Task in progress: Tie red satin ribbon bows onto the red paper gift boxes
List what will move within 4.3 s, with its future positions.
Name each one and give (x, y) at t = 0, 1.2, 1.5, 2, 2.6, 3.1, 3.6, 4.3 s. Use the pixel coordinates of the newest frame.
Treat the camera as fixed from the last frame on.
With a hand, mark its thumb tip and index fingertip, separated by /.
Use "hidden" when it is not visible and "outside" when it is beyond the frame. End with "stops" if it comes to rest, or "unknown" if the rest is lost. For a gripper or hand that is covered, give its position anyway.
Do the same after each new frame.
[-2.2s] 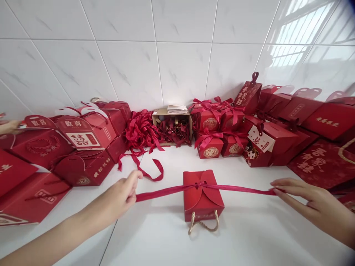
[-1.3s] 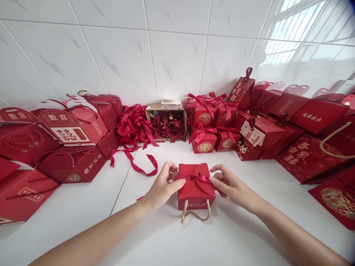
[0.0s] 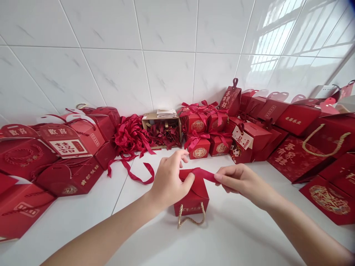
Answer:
red gift box with gold rope handle: (192, 195) (188, 198) (188, 198) (188, 198) (188, 198) (188, 198) (187, 198) (186, 202)
red satin ribbon: (199, 173) (183, 178) (177, 182) (195, 166) (187, 175) (186, 176) (186, 174) (188, 183)
left hand: (188, 172)/(188, 156) (178, 178)/(162, 185) (187, 169)/(181, 185) (195, 171)/(194, 159) (184, 181)/(186, 184) (182, 179)/(185, 181) (183, 175)/(179, 173) (182, 181)/(187, 184)
right hand: (212, 175)/(216, 188) (190, 175)/(189, 179) (188, 181)/(185, 182) (189, 175)/(199, 189) (191, 177)/(190, 179) (189, 179)/(186, 182) (190, 175)/(186, 182) (198, 180)/(196, 174)

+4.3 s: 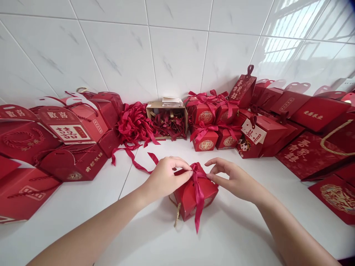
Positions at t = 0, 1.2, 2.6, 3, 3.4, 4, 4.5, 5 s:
red gift box with gold rope handle: (195, 194) (194, 192) (192, 192) (190, 193) (192, 190) stops
red satin ribbon: (197, 175) (196, 181) (195, 185) (193, 188) (191, 179) (193, 176) (195, 178) (195, 179)
left hand: (191, 172)/(196, 176) (190, 176)/(198, 177) (190, 177)/(174, 181) (191, 180)/(175, 181) (191, 173)/(179, 182) (190, 175)/(175, 178) (198, 173)/(180, 178) (196, 177)/(185, 177)
right hand: (207, 172)/(205, 166) (206, 174)/(196, 182) (209, 181)/(189, 194) (207, 184)/(188, 196) (204, 179)/(198, 168) (201, 169)/(214, 178) (200, 165)/(209, 173) (203, 162)/(208, 170)

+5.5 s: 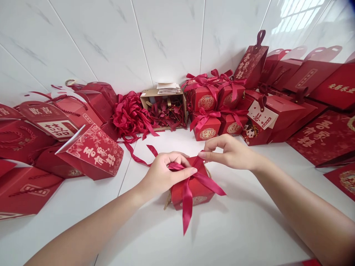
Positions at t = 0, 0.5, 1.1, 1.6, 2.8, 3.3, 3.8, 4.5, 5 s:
red gift box with gold rope handle: (191, 185) (190, 187) (191, 186) (192, 187) (209, 143) (227, 105) (225, 102) stops
red satin ribbon: (194, 174) (193, 174) (191, 173) (185, 176) (217, 121) (236, 90) (239, 92) stops
red satin ribbon: (139, 160) (139, 160) (139, 160) (139, 160) (139, 160) (139, 160) (128, 156) (167, 148) (217, 149)
tapered red floral gift box: (93, 152) (93, 152) (93, 152) (93, 152) (93, 152) (93, 152) (93, 152) (93, 152) (93, 160)
left hand: (196, 169)/(187, 175) (194, 173)/(172, 175) (191, 164)/(178, 177) (181, 150)/(183, 171) (168, 143)/(170, 149) (167, 143)/(168, 149) (168, 148)/(164, 152) (171, 149)/(172, 153) (81, 146)/(50, 156)
right hand: (198, 156)/(211, 164) (198, 153)/(208, 162) (207, 162)/(209, 162) (191, 176)/(188, 179) (228, 122)/(224, 128) (243, 88)/(240, 91) (257, 63)/(248, 61) (176, 134)/(176, 136) (234, 96)/(238, 97)

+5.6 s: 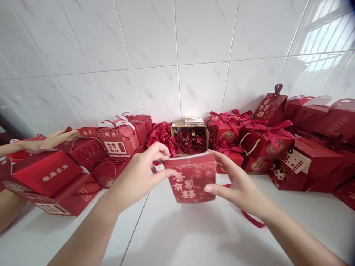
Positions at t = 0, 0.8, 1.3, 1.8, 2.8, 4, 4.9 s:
tapered red floral gift box: (192, 179) (203, 190) (185, 192) (173, 169) (173, 171) (179, 167) (184, 145)
dark red strap with gold stud: hidden hidden hidden hidden hidden (202, 145) (205, 181)
left hand: (176, 169)/(166, 161) (189, 171)/(189, 165) (182, 172)/(180, 172) (171, 160)/(169, 161) (170, 161)/(169, 162) (177, 157)/(174, 154) (208, 181)/(216, 182)
right hand: (208, 183)/(208, 155) (208, 174)/(210, 172) (194, 167)/(200, 171) (183, 142)/(184, 137) (181, 147)/(181, 143) (208, 138)/(211, 139) (227, 180)/(216, 197)

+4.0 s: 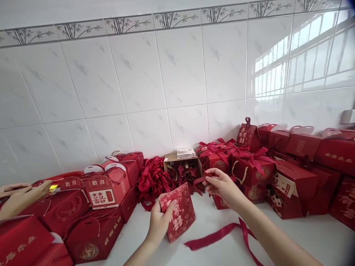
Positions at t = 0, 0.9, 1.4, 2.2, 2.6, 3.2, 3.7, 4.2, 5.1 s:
tapered red floral gift box: (178, 212) (183, 192) (183, 192) (183, 192) (183, 192) (201, 195) (204, 200) (211, 204) (218, 202)
dark red strap with gold stud: (199, 183) (208, 235) (204, 226) (207, 232) (197, 224) (207, 192) (200, 216) (204, 215) (197, 200)
left hand: (175, 200)/(172, 195) (211, 233)/(219, 233) (204, 216)/(210, 225) (204, 223)/(205, 239) (189, 194)/(186, 190) (191, 186)/(188, 180) (196, 194)/(199, 191) (207, 208)/(206, 188) (195, 212)/(195, 188)
right hand: (204, 175)/(206, 175) (228, 231)/(223, 255) (221, 215)/(209, 230) (210, 230)/(207, 245) (213, 208)/(204, 220) (207, 192)/(206, 192) (211, 196)/(208, 198) (217, 192)/(221, 183) (225, 196)/(231, 191)

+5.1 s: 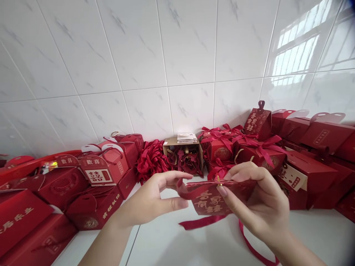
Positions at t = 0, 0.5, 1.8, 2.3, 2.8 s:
tapered red floral gift box: (216, 197) (215, 199) (207, 200) (209, 202) (206, 201)
dark red strap with gold stud: (191, 190) (183, 188) (188, 212) (196, 244) (197, 256)
left hand: (189, 202)/(191, 176) (165, 187)/(160, 187) (191, 208)/(202, 204) (194, 215)/(206, 225) (192, 218)/(207, 232)
right hand: (225, 189)/(235, 184) (219, 192)/(229, 189) (207, 211)/(211, 216) (214, 214)/(215, 204) (211, 223)/(202, 211)

